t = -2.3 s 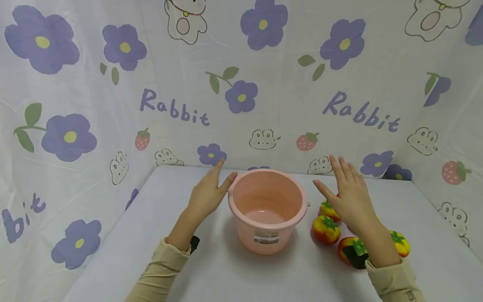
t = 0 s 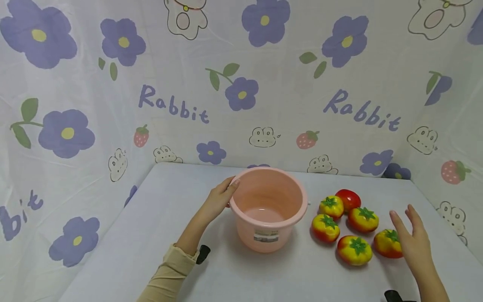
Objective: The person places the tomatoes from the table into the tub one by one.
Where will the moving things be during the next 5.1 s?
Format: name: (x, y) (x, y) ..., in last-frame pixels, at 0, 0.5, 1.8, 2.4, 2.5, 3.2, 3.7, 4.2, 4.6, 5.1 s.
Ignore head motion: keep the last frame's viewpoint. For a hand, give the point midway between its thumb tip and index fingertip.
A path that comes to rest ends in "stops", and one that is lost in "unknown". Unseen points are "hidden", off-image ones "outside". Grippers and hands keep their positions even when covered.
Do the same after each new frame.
yellow-red tomato with green stem: (388, 243) (388, 243) (393, 236) (389, 222) (387, 218) (358, 190) (333, 177) (306, 166) (285, 164) (263, 163)
right hand: (393, 203) (397, 217) (385, 213) (381, 200) (379, 197) (351, 172) (328, 159) (302, 151) (282, 150) (262, 149)

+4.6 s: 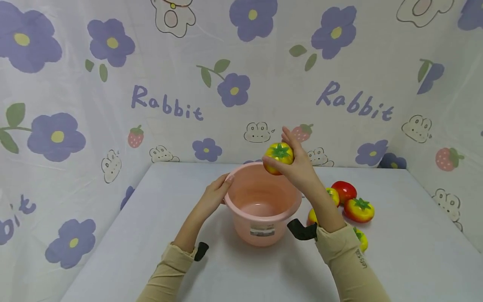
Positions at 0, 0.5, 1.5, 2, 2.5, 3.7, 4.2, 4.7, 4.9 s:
yellow-red tomato with green stem: (278, 158) (256, 157) (253, 211) stops
right hand: (275, 144) (254, 143) (257, 150) (276, 150) (292, 150) (338, 165) (349, 181) (356, 192) (356, 194)

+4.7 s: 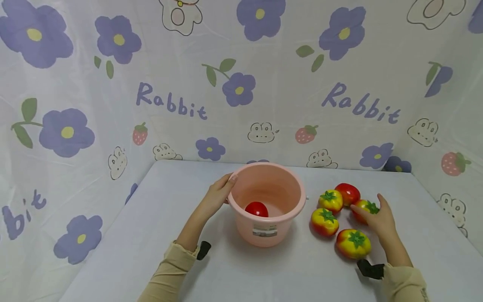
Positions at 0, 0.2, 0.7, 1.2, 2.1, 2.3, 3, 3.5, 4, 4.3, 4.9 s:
yellow-red tomato with green stem: (365, 211) (366, 212) (370, 204) (363, 186) (335, 161) (328, 158) (297, 148) (275, 153) (261, 158) (252, 209) (252, 209)
right hand: (360, 195) (360, 196) (363, 188) (356, 171) (330, 147) (323, 144) (292, 137) (271, 142) (256, 146) (256, 147) (269, 149)

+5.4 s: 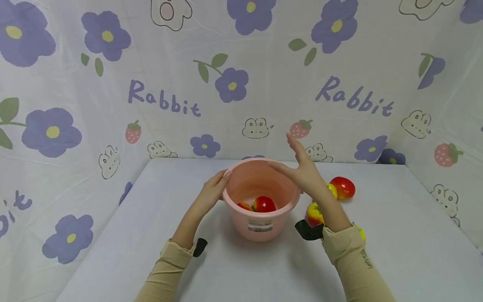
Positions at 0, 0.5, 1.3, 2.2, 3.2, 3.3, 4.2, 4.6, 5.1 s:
yellow-red tomato with green stem: (331, 191) (331, 191) (331, 191) (320, 196) (323, 190) (323, 188) (308, 158) (290, 147) (274, 144)
right hand: (280, 148) (300, 151) (318, 169) (319, 181) (322, 177) (322, 175) (309, 148) (292, 138) (276, 136)

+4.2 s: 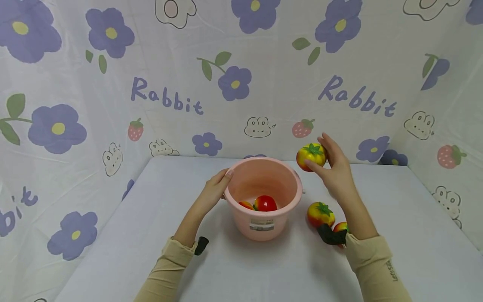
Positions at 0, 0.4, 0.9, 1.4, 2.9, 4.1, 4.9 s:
yellow-red tomato with green stem: (311, 157) (292, 146) (276, 143) (262, 144) (255, 197) stops
right hand: (311, 147) (295, 137) (279, 135) (265, 136) (258, 142) (281, 149) (307, 151)

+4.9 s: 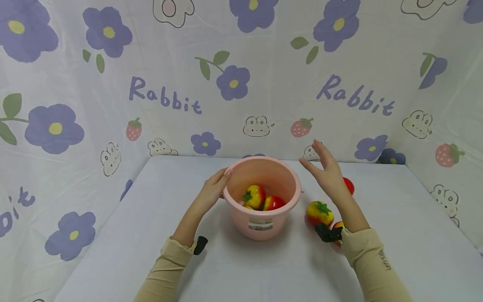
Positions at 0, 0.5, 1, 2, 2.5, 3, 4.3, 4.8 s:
mostly red tomato: (348, 185) (348, 185) (348, 185) (339, 188) (340, 187) (339, 187) (324, 156) (297, 145)
right hand: (306, 150) (321, 153) (328, 156) (337, 174) (340, 180) (340, 180) (326, 150) (301, 143)

